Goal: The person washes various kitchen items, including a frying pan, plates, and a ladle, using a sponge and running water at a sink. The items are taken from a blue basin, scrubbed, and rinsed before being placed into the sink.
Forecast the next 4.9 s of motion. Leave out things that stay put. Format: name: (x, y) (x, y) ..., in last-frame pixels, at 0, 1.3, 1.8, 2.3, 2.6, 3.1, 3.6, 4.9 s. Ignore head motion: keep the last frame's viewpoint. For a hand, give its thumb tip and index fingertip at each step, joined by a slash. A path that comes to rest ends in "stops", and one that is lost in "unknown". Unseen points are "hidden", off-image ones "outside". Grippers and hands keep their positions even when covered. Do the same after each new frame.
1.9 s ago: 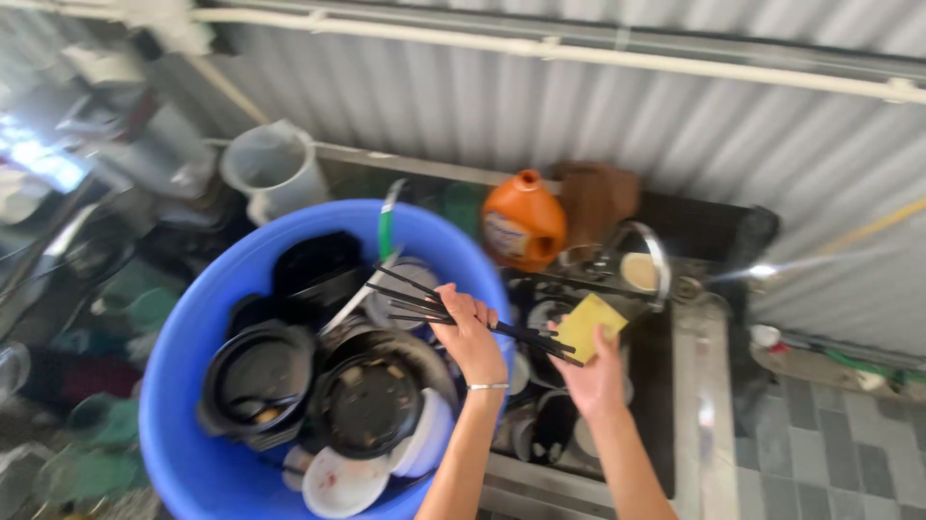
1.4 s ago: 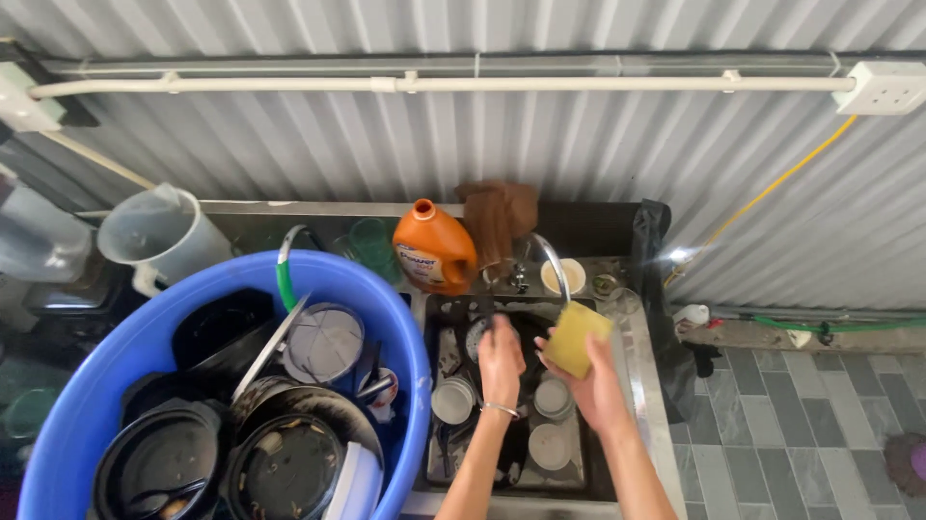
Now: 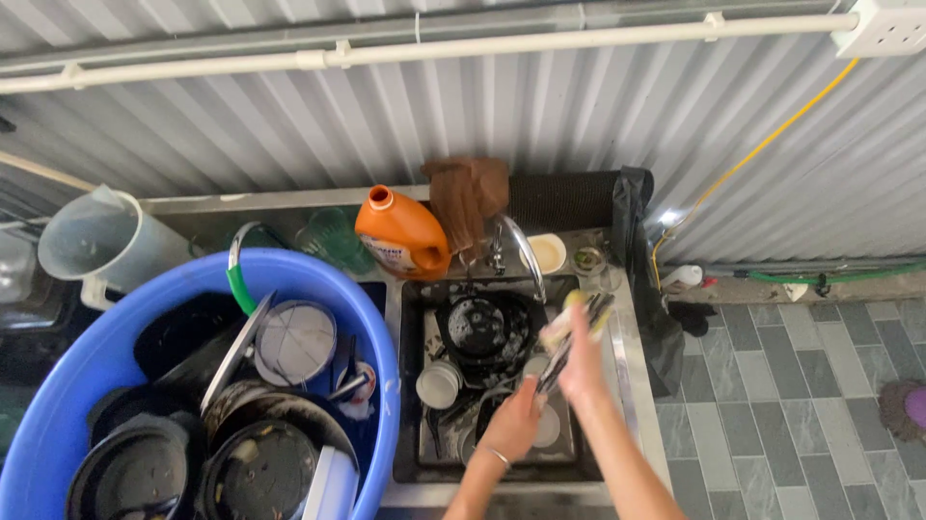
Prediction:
bundle of black chopsticks: (564, 351) hidden hidden hidden (495, 407) stops
yellow sponge: (576, 315) (535, 364) (421, 316) (457, 357) (533, 356) (502, 277) hidden (559, 347)
black pot with side handles: (263, 474) (263, 474) (302, 463) (296, 475) (254, 445) (390, 299) (473, 281) (534, 311)
left hand: (547, 399)/(548, 397) (492, 419)/(493, 415) (275, 428)/(272, 421) (261, 451)/(282, 419) (217, 425)/(226, 386) (355, 319)/(358, 298) (449, 305)/(444, 297) (515, 327)/(522, 318)
right hand: (579, 307)/(564, 313) (524, 361)/(531, 353) (410, 313)/(420, 299) (447, 350)/(451, 337) (527, 348)/(535, 340) (493, 273)/(523, 254) (484, 305)/(488, 293) (548, 347)/(563, 332)

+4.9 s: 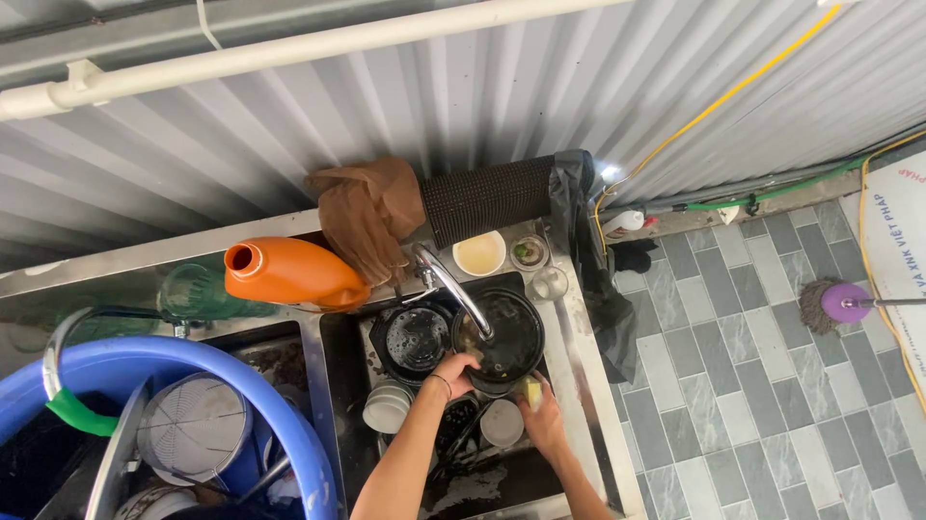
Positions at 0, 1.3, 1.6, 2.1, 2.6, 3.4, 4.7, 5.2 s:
yellow sponge: (532, 391) (531, 398) (530, 400) (530, 401) (531, 406) (409, 309) hidden hidden
black pot with side handles: (498, 339) (488, 353) (489, 359) (501, 351) (485, 349) (400, 398) (408, 407) (411, 404)
left hand: (477, 362)/(483, 346) (490, 335)/(456, 321) (460, 349)/(450, 336) (469, 363)/(476, 365) (458, 364)/(459, 356) (387, 428)/(351, 402) (396, 436)/(365, 423) (395, 434)/(363, 411)
right hand: (519, 394)/(535, 369) (520, 403)/(532, 373) (519, 404)/(533, 376) (520, 406)/(534, 378) (521, 409)/(533, 381) (413, 321)/(411, 299) (455, 259)/(476, 247) (475, 248)/(474, 236)

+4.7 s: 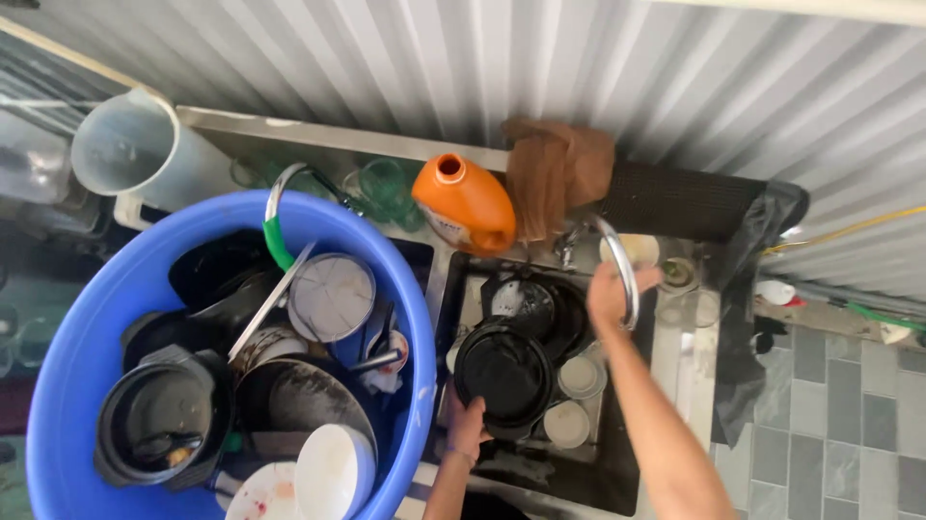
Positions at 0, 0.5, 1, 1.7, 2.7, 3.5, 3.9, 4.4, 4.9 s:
yellow sponge: hidden hidden (576, 356) (597, 435) (540, 455) (575, 454) (551, 485) (602, 467) (647, 401)
black pot with side handles: (502, 378) (511, 378) (517, 381) (517, 427) (583, 467) (544, 408) (558, 414) (558, 418) (598, 454)
left hand: (484, 400)/(455, 376) (488, 398)/(463, 364) (494, 411)/(474, 372) (482, 454)/(470, 418) (539, 493)/(524, 407) (506, 442)/(494, 377) (518, 443)/(503, 383) (524, 444)/(501, 384) (563, 483)/(532, 411)
right hand: (610, 259)/(636, 255) (628, 256)/(631, 244) (578, 363)/(599, 349) (598, 442)/(619, 421) (546, 457)/(547, 440) (579, 494)/(573, 494) (564, 509)/(544, 491) (605, 503)/(600, 497) (647, 425)/(636, 411)

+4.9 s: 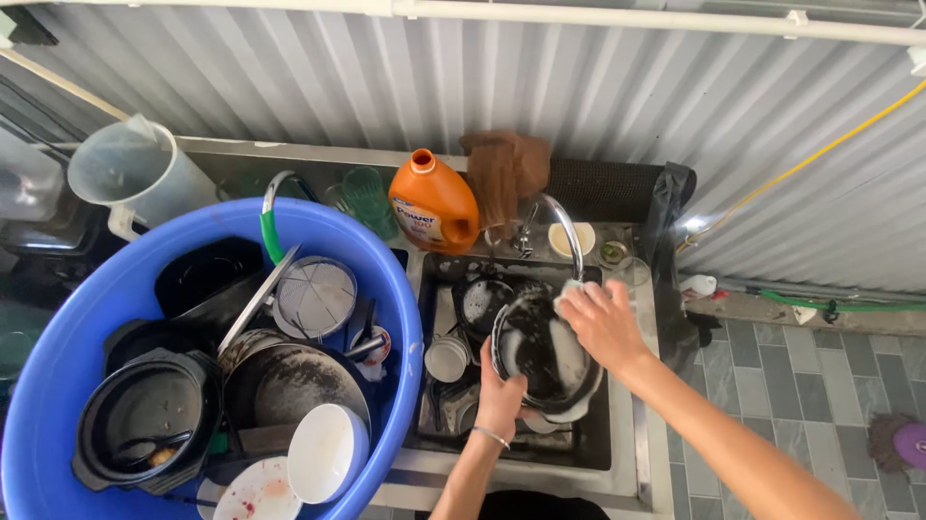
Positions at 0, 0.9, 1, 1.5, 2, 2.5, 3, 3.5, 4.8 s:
yellow sponge: (573, 298) (512, 307) (497, 336) (495, 355) (513, 330) (493, 338) (491, 338) (562, 319) (576, 336)
black pot with side handles: (546, 351) (534, 347) (525, 341) (505, 340) (503, 330) (504, 356) (505, 349) (503, 343) (532, 359)
left hand: (522, 376)/(493, 332) (511, 382)/(478, 338) (504, 377)/(472, 336) (487, 372)/(464, 334) (484, 364)/(463, 326) (481, 377)/(463, 336) (484, 371)/(461, 325) (467, 355)/(471, 296) (499, 338)/(521, 309)
right hand: (576, 315)/(567, 307) (520, 324)/(503, 317) (525, 344)/(493, 341) (540, 360)/(495, 360) (530, 351)/(508, 347) (515, 344)/(497, 335) (509, 360)/(491, 329) (577, 329)/(575, 308) (571, 339)/(580, 313)

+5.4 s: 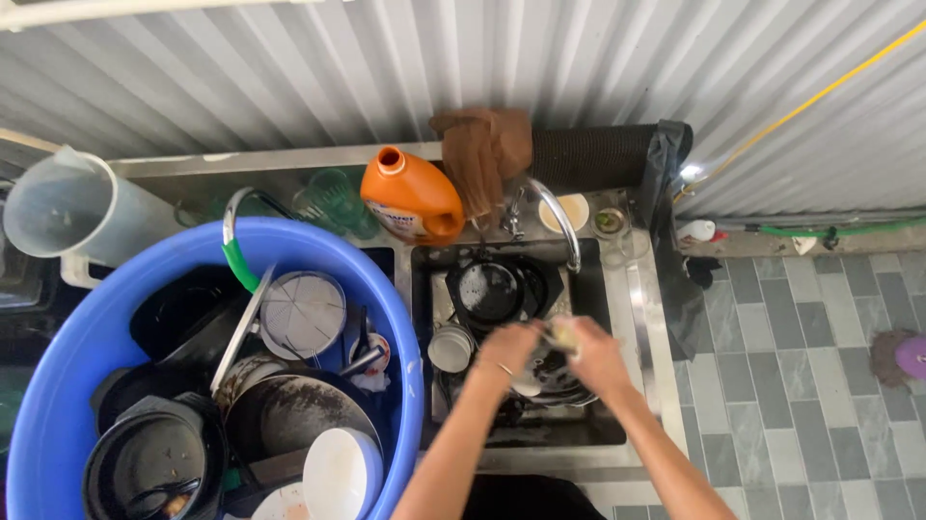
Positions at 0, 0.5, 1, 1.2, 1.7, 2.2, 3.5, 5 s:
yellow sponge: (561, 337) (594, 360) (580, 381) (574, 383) (576, 363) (501, 385) hidden (478, 327)
black pot with side handles: (556, 367) (547, 368) (534, 382) (531, 382) (529, 396) stops
white bowl: (343, 475) (343, 475) (343, 475) (343, 475) (343, 475) (343, 475) (316, 446) (503, 323)
left hand: (525, 343)/(535, 327) (511, 359)/(500, 334) (503, 376)/(493, 364) (504, 367)/(495, 352) (505, 334)/(496, 312) (380, 356)/(383, 333) (276, 397)/(296, 384) (480, 349)/(456, 309)
right hand: (572, 340)/(563, 310) (581, 365)/(598, 347) (559, 385)/(576, 374) (554, 392)/(569, 380) (562, 382)/(584, 363) (499, 395)/(498, 384) (534, 198)/(534, 186) (483, 334)/(480, 322)

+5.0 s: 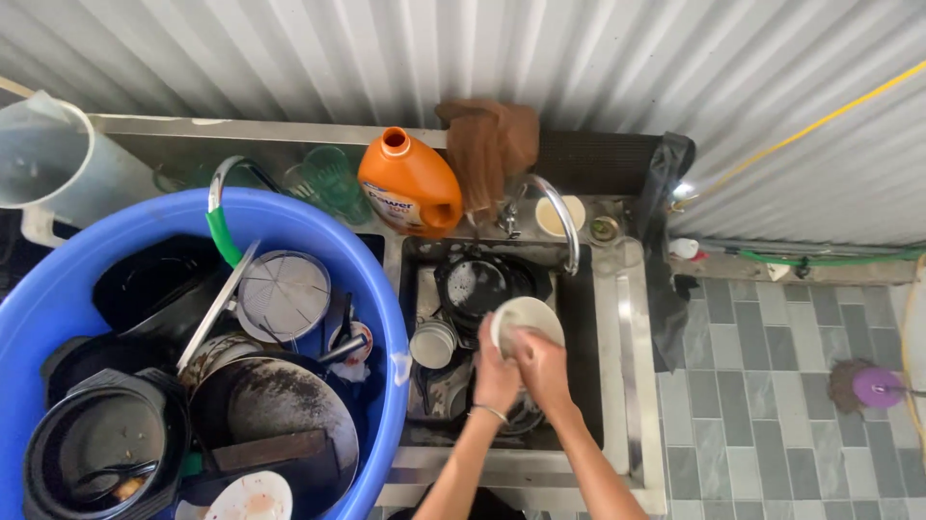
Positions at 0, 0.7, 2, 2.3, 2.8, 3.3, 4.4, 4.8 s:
yellow sponge: (512, 335) (526, 352) (520, 376) (551, 363) (550, 353) (573, 338) (590, 325) (580, 329)
white bowl: (527, 331) (537, 363) (536, 360) (507, 365) (522, 383) (538, 374) (557, 360) (555, 363)
left hand: (509, 357)/(488, 312) (514, 392)/(496, 334) (518, 367)/(502, 344) (484, 388)/(471, 349) (492, 389)/(512, 349) (510, 384)/(518, 343) (522, 382)/(518, 341) (515, 385)/(527, 339)
right hand: (517, 343)/(515, 330) (539, 372)/(529, 367) (526, 381)/(516, 374) (564, 371)/(552, 352) (551, 367)/(548, 339) (590, 369)/(586, 335) (589, 359)/(595, 336) (589, 371)/(586, 332)

